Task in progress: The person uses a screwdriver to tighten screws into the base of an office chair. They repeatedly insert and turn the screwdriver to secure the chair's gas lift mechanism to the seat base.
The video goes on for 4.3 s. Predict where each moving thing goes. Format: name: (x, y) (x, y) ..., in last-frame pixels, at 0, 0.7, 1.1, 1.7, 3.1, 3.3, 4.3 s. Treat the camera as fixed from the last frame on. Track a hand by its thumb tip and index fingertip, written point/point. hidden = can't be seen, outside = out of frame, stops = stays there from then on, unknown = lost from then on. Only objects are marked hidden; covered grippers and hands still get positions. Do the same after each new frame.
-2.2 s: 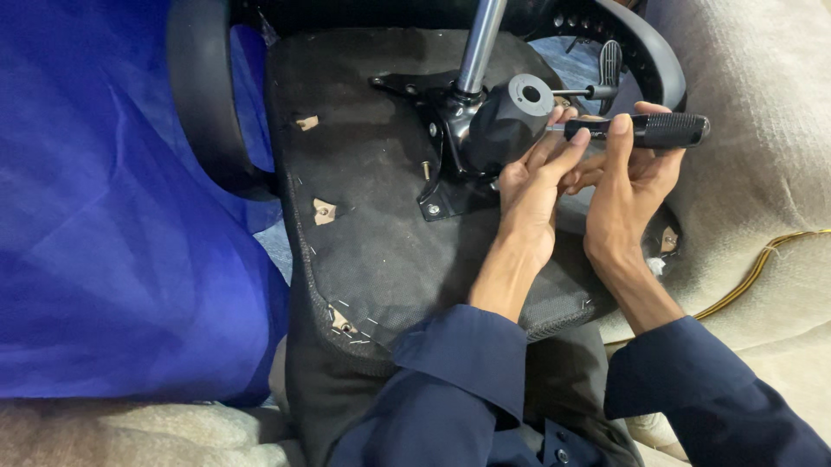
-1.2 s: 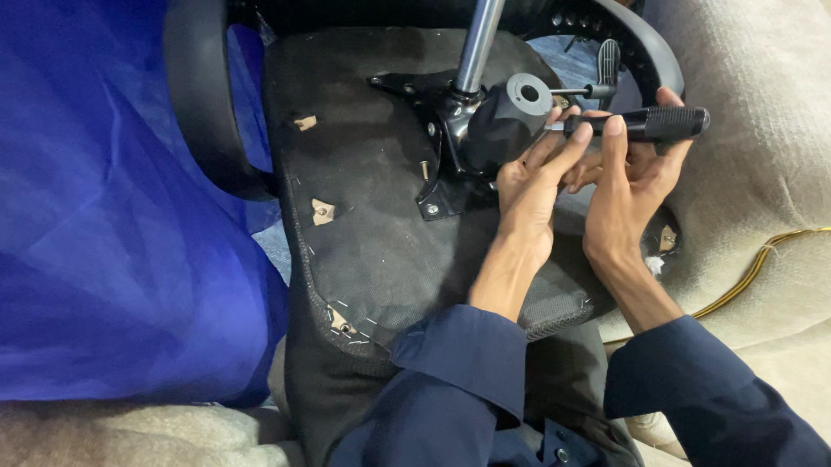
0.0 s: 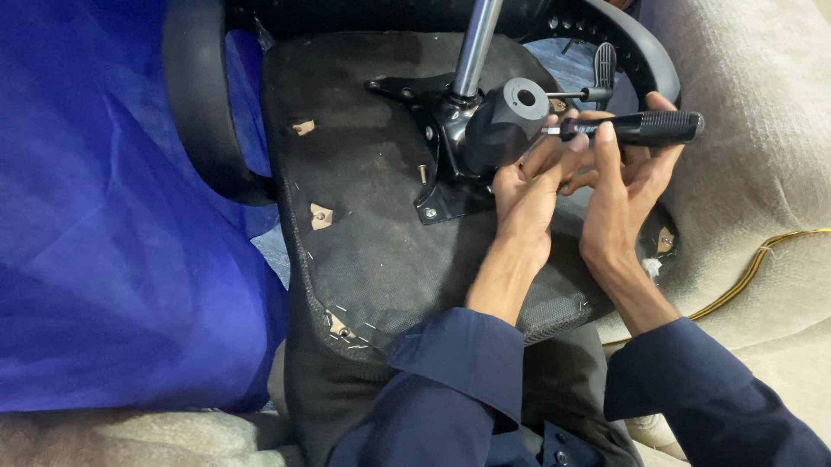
left hand: (580, 146)/(564, 123) (574, 133)/(576, 124) (575, 138)/(561, 123) (575, 137)/(575, 128) (575, 129)/(577, 138) (571, 137)/(568, 132) (572, 135)/(569, 132)
right hand: (607, 137)/(652, 107) (607, 126)/(641, 106) (605, 139)/(653, 106) (601, 132)/(647, 105) (590, 139)/(642, 111) (589, 134)/(633, 116) (590, 134)/(631, 120)

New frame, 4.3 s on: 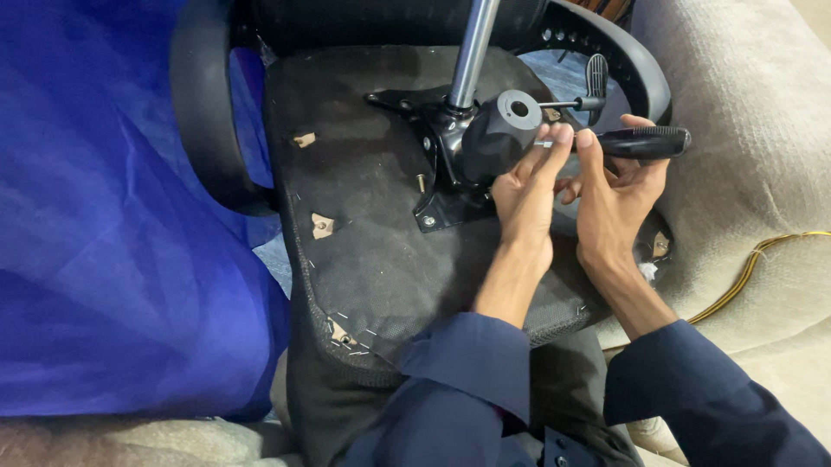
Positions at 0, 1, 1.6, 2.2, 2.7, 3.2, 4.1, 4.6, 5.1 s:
black-handled screwdriver: (610, 143) (610, 140) (613, 139) (612, 146) (624, 141) (621, 145) (632, 145) (551, 168) (550, 173)
left hand: (568, 136)/(565, 133) (564, 128)/(567, 135) (574, 139)/(565, 124) (570, 143)/(566, 129) (577, 153)/(578, 151) (574, 165)/(564, 130) (549, 206)/(538, 200) (456, 167)/(433, 148) (444, 173)/(439, 143)
right hand: (586, 135)/(626, 120) (585, 137)/(620, 119) (598, 129)/(621, 118) (596, 135)/(622, 126) (633, 132)/(656, 131) (634, 129)/(660, 126) (606, 133)/(630, 124) (522, 161)/(533, 137) (546, 189)/(528, 157)

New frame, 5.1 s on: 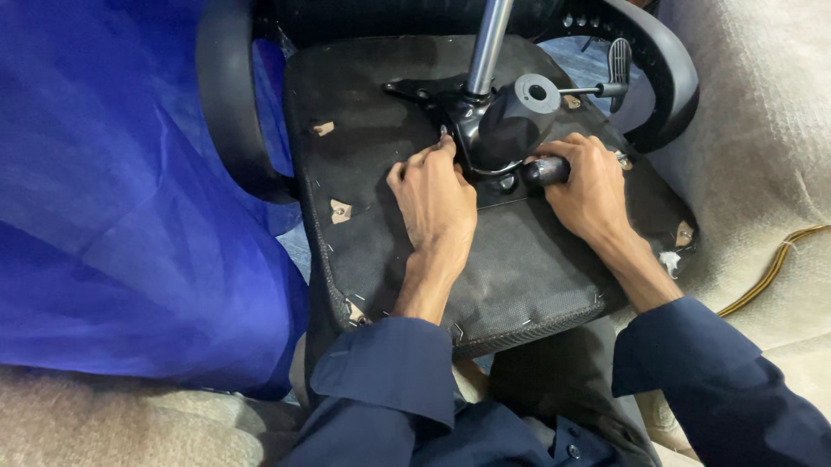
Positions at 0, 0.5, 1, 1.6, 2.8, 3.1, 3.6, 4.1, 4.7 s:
black-handled screwdriver: (561, 169) (561, 169) (560, 168) (561, 154) (570, 182) stops
left hand: (454, 167)/(450, 139) (456, 164)/(456, 136) (455, 158)/(456, 138) (450, 167)/(449, 140) (448, 190)/(430, 197) (447, 194)/(430, 198) (449, 201)/(430, 203) (457, 202)/(429, 187) (454, 198)/(437, 198)
right hand: (557, 185)/(539, 154) (558, 185)/(544, 159) (557, 182)/(543, 157) (567, 158)/(552, 130) (555, 188)/(553, 169) (545, 188)/(558, 178) (553, 183)/(566, 175) (558, 190)/(569, 172) (559, 197)/(560, 171)

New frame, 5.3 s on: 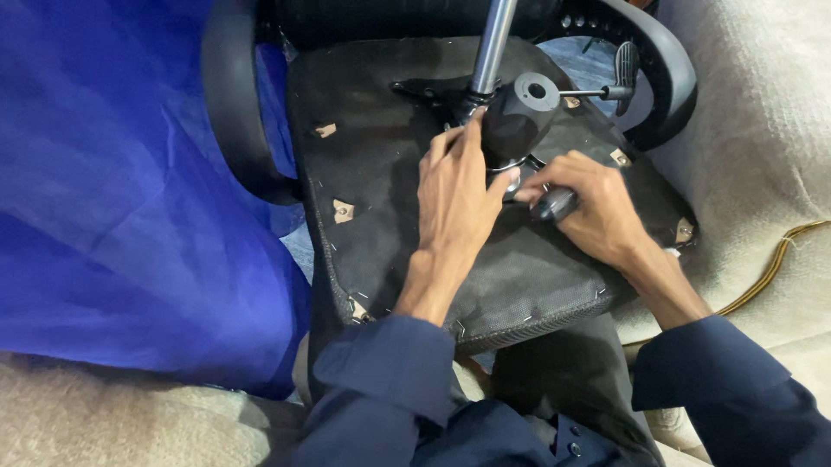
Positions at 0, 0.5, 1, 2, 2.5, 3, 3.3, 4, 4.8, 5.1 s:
black-handled screwdriver: (562, 201) (557, 155) (548, 160) (540, 157) (534, 158) (538, 159) (539, 159) (553, 166) (644, 159) (649, 153)
silver screw: hidden hidden hidden hidden hidden hidden (468, 195) (540, 212) stops
left hand: (515, 173)/(481, 109) (464, 178)/(452, 142) (446, 207)/(441, 193) (457, 207)/(440, 201) (450, 198)/(440, 200) (459, 199)/(438, 198) (467, 172)/(452, 175) (535, 194)/(502, 175) (534, 161)/(460, 112) (529, 162)/(480, 105)
right hand: (526, 198)/(530, 185) (551, 154)/(543, 128) (542, 159)/(534, 137) (535, 153)/(534, 136) (550, 167)/(532, 135) (555, 165)/(534, 135) (555, 168)/(537, 137) (564, 180)/(538, 145) (624, 127)/(623, 121) (630, 118)/(639, 119)

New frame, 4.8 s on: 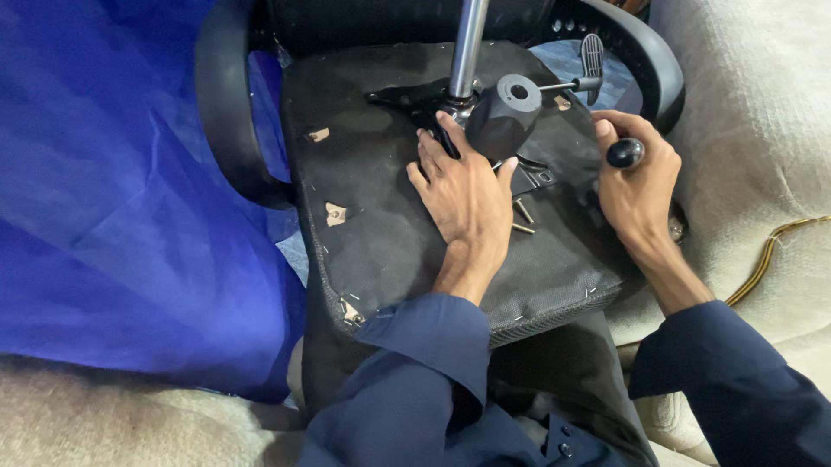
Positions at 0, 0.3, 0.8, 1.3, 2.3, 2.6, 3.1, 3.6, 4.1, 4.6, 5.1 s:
black-handled screwdriver: (623, 156) (628, 149) (595, 166) (568, 222) (709, 105) (633, 115) (609, 114) (606, 112) (609, 114) (652, 95) (663, 84)
gas lift mechanism with black mounting plate: (467, 136) (466, 137) (466, 140) (455, 138) (460, 141) (460, 141) (460, 141) (460, 141) (456, 141) (469, 143) (483, 144)
black office chair seat with armrests: (445, 193) (445, 193) (447, 197) (426, 187) stops
left hand: (514, 161)/(438, 115) (510, 162)/(458, 107) (512, 150)/(463, 118) (498, 160)/(456, 122) (582, 204)/(578, 176) (585, 185)/(567, 177) (542, 189)/(561, 170) (568, 172)/(571, 164) (500, 163)/(453, 107) (517, 172)/(474, 123) (522, 172)/(498, 130)
right hand: (602, 124)/(601, 119) (607, 115)/(618, 115) (567, 147)/(595, 144) (545, 207)/(574, 169) (703, 82)/(658, 134) (675, 98)/(612, 106) (619, 105)/(584, 118) (624, 105)/(586, 116) (630, 106)/(585, 112) (658, 96)/(639, 85) (661, 100)/(653, 76)

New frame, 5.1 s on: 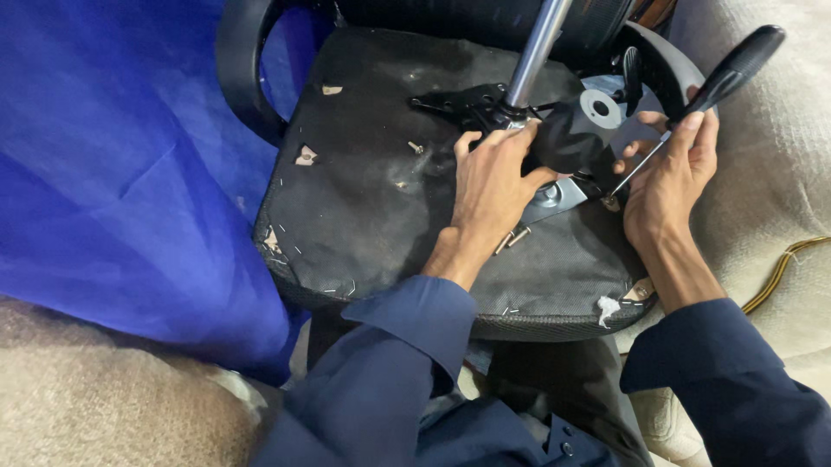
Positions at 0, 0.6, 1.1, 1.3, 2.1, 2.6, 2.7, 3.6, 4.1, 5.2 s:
black-handled screwdriver: (699, 104) (703, 103) (683, 100) (676, 105) (689, 99) (682, 103) (684, 99) (671, 102) (657, 95) (686, 95)
left hand: (563, 172)/(542, 130) (656, 205)/(643, 192) (613, 185)/(611, 180) (620, 180)/(622, 178) (639, 175)/(624, 157) (638, 166)/(636, 166) (637, 159)/(629, 146) (638, 163)/(637, 148) (643, 162)/(634, 148) (630, 155)/(619, 136)
right hand: (696, 119)/(688, 96) (704, 115)/(695, 87) (670, 114)/(660, 106) (678, 117)/(661, 110) (677, 116)/(669, 105) (688, 117)/(669, 106) (674, 117)/(684, 106) (697, 109)/(662, 99) (651, 117)/(672, 93) (692, 102)/(671, 85)

